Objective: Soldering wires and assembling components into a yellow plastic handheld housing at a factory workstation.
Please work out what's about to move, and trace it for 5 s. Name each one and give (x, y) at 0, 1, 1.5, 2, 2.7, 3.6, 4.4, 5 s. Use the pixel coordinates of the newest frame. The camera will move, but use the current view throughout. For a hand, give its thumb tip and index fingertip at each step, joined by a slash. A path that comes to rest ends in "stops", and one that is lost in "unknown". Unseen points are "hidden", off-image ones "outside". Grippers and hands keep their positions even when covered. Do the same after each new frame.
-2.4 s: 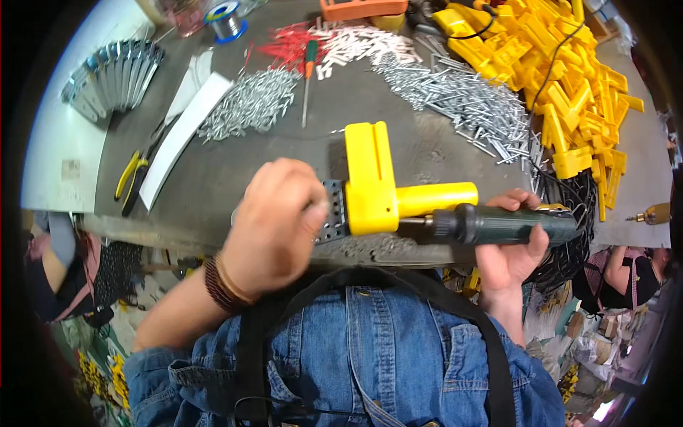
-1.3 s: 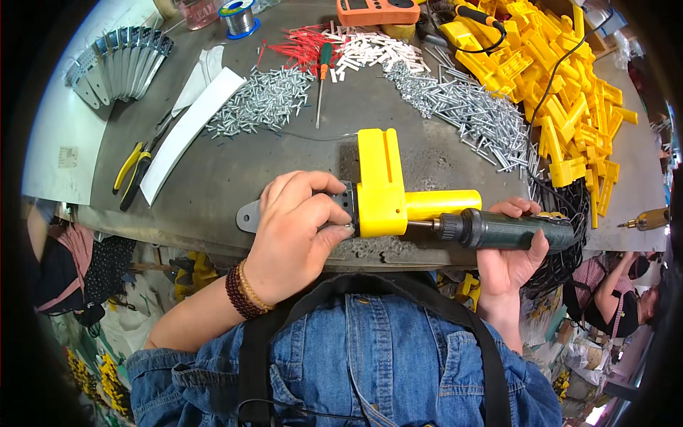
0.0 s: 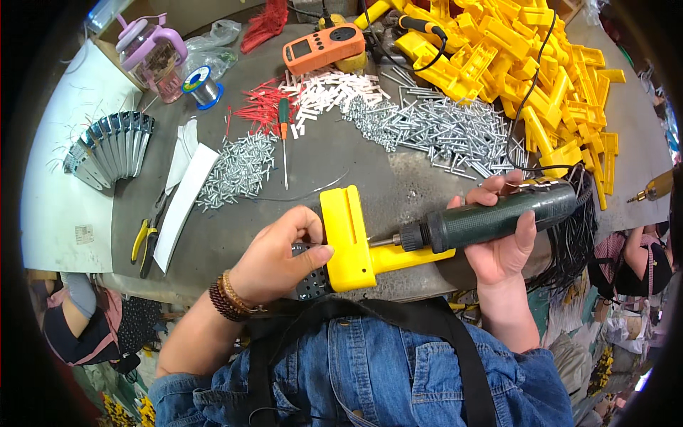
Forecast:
yellow plastic housing with metal plate: (350, 259) (351, 260) (341, 262) (338, 261) (332, 261) (307, 210) stops
dark green electric screwdriver: (486, 220) (490, 222) (489, 220) (488, 222) (487, 224) (571, 158) (573, 165) (573, 165)
sheet of green round stickers: (184, 203) (184, 203) (184, 203) (184, 203) (184, 203) (214, 228) (288, 274) (272, 240)
left hand: (323, 246)/(316, 235) (301, 199)/(298, 193) (303, 254)/(300, 250) (307, 256)/(300, 247) (304, 254)/(302, 249) (191, 230)/(193, 223) (274, 311)/(301, 250) (325, 312)/(310, 216)

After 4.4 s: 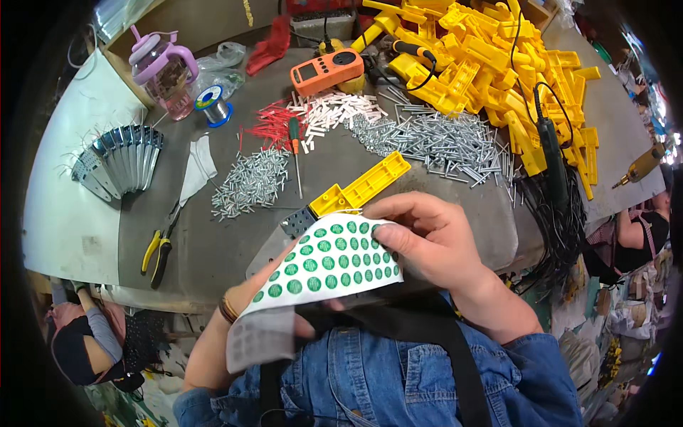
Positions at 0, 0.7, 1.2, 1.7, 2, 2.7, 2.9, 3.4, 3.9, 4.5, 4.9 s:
yellow plastic housing with metal plate: (333, 201) (333, 201) (333, 201) (333, 201) (346, 210) (325, 233) (336, 236) (328, 234) stops
dark green electric screwdriver: (553, 160) (553, 160) (553, 160) (553, 160) (553, 160) (553, 160) (553, 160) (553, 160) (553, 160) (537, 148) (530, 175)
sheet of green round stickers: (309, 272) (292, 243) (250, 259) (180, 199) stops
black power cord: hidden hidden hidden hidden hidden hidden hidden (588, 164) (546, 162) (501, 154) (476, 171)
left hand: (302, 302)/(322, 248) (351, 296)/(331, 216) (328, 261)/(322, 247) (324, 267)/(304, 205) (323, 252)/(320, 200) (319, 283)/(316, 276) (336, 297)/(315, 274) (324, 307)/(309, 291) (467, 286)/(474, 261) (391, 262)/(388, 256) (396, 288)/(393, 281)
right hand: (379, 235)/(364, 216) (365, 241)/(359, 227) (360, 264)/(356, 247) (388, 271)/(384, 265) (384, 266)/(373, 256) (569, 182)/(572, 181) (580, 174)/(583, 172) (601, 160)/(594, 147) (564, 67)/(553, 46) (535, 171)/(545, 140) (449, 254)/(450, 196)

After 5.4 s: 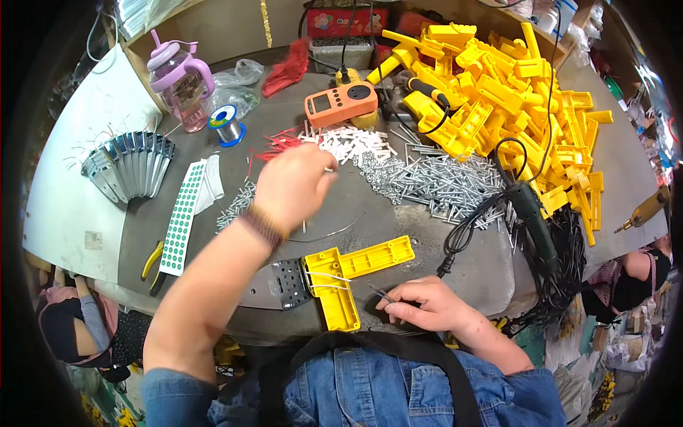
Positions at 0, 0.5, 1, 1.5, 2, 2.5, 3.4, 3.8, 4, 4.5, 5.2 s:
black power cord: (461, 235) (459, 234) (456, 243) (447, 248) (445, 247) (446, 247) (448, 247) (448, 245) stops
small white insulating sleeves: (330, 169) (343, 226) (361, 298) (358, 311) (354, 317) (353, 325) (366, 331) (366, 331) (363, 323) (366, 310) hidden
left hand: (331, 179)/(326, 171) (297, 168)/(293, 166) (351, 298)/(360, 289) (349, 312)/(358, 306) (352, 320)/(348, 307) (353, 330)/(360, 322) (360, 336)/(356, 329) (358, 336)/(352, 330) (357, 328)/(351, 322) (360, 319)/(360, 307) (253, 163)/(240, 166)
right hand: (390, 312)/(384, 309) (396, 309)/(386, 301) (384, 317)/(377, 307) (383, 321)/(382, 314) (374, 322)/(379, 316) (380, 335)/(388, 330) (370, 343)/(371, 316) (384, 336)/(391, 328) (378, 335)/(389, 326) (369, 331)/(375, 306) (376, 305)/(374, 314)

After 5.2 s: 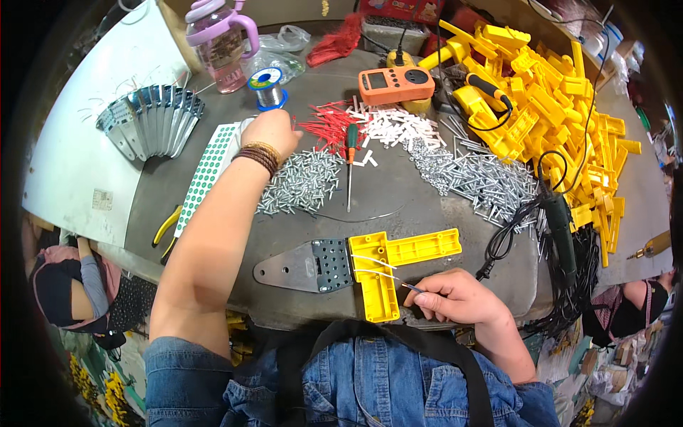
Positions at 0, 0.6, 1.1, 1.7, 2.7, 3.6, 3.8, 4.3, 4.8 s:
yellow plastic housing with metal plate: (371, 260) (371, 260) (385, 264) (396, 275) stops
black power cord: (499, 243) (507, 240) (507, 249) (492, 250) (482, 249) (482, 250) (488, 256) stops
red indicator light with leads: hidden (424, 206) (433, 237) (417, 298) hidden hidden hidden (364, 250) (362, 259)
left hand: (297, 129)/(282, 131) (413, 230)/(408, 227) (376, 278)/(376, 268) (392, 295)/(391, 293) (390, 292)/(389, 288) (386, 302)/(391, 295) (385, 304)/(392, 300) (384, 307)/(389, 304) (384, 314)/(391, 304)
right hand: (417, 295)/(410, 304) (418, 268)/(417, 252) (443, 275)/(438, 273) (405, 306)/(405, 293) (410, 288)/(411, 286) (418, 305)/(416, 295) (417, 302)/(417, 295) (412, 316)/(410, 305) (404, 325)/(415, 322)

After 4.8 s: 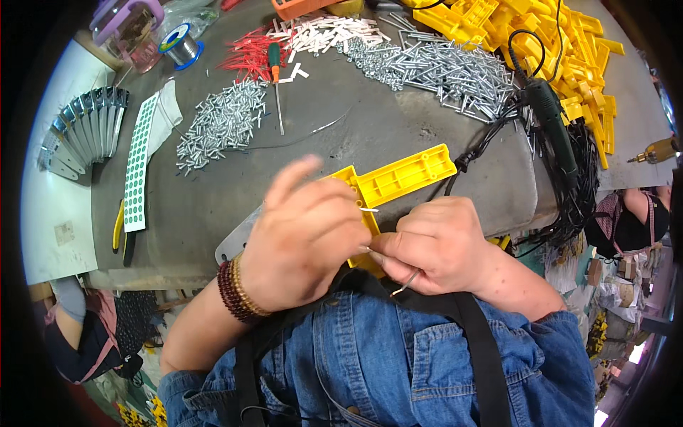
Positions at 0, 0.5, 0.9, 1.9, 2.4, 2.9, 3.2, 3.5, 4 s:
black power cord: (473, 153) (478, 155) (476, 138) (465, 144) (469, 135) (483, 148) (486, 155) (486, 157) (489, 149)
red indicator light with leads: (304, 188) (305, 200) (305, 210) hidden hidden hidden hidden hidden hidden
left hand: (351, 250)/(355, 236) (341, 209)/(345, 185) (344, 205)/(341, 194) (342, 206)/(346, 198) (349, 218)/(349, 208) (350, 227)/(350, 217) (345, 220)/(344, 212) (345, 222)/(347, 214) (346, 215)/(344, 212)
right hand: (381, 259)/(394, 252) (425, 270)/(428, 241) (374, 218)/(369, 202) (371, 195)/(376, 190) (389, 205)/(390, 199) (393, 228)/(387, 218) (378, 227)/(382, 215) (381, 224)/(386, 218) (384, 212)/(383, 206)

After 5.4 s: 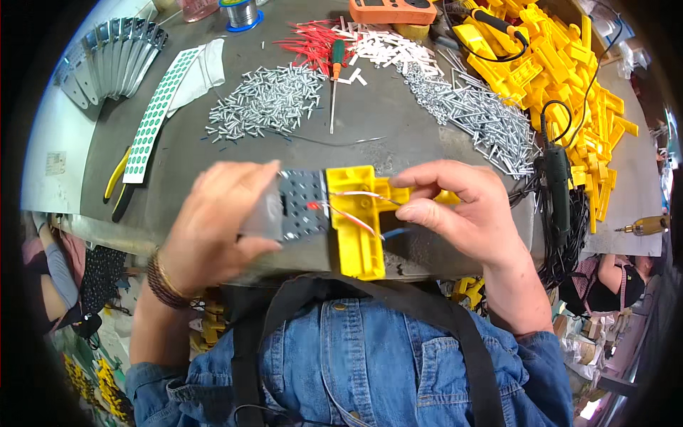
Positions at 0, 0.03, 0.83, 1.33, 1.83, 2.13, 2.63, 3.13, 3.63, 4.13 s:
strand of solder wire: (341, 144) (341, 144) (397, 129) (351, 206) (357, 198) (357, 195) (337, 206) (353, 230) (353, 234) hidden
black and yellow soldering iron: (489, 19) (489, 19) (516, 19) (466, 112) (459, 113) (460, 111) (480, 112) (467, 142) (457, 150) (564, 103)
left hand: (273, 259)/(282, 173) (264, 250)/(272, 165) (357, 139)/(349, 132) (318, 210)/(318, 199) (327, 204)/(323, 195) (327, 201)/(326, 190) (310, 215)/(308, 210) (323, 234)/(319, 227) (325, 242)/(327, 230) (306, 222)/(297, 141)
right hand: (403, 217)/(401, 184) (398, 216)/(396, 182) (502, 13)/(506, 8) (508, 60)/(491, 67) (498, 63)/(485, 70) (502, 62)/(486, 68) (525, 69)/(503, 71) (533, 81)/(503, 75) (533, 85)/(502, 79) (620, 119)/(597, 90)

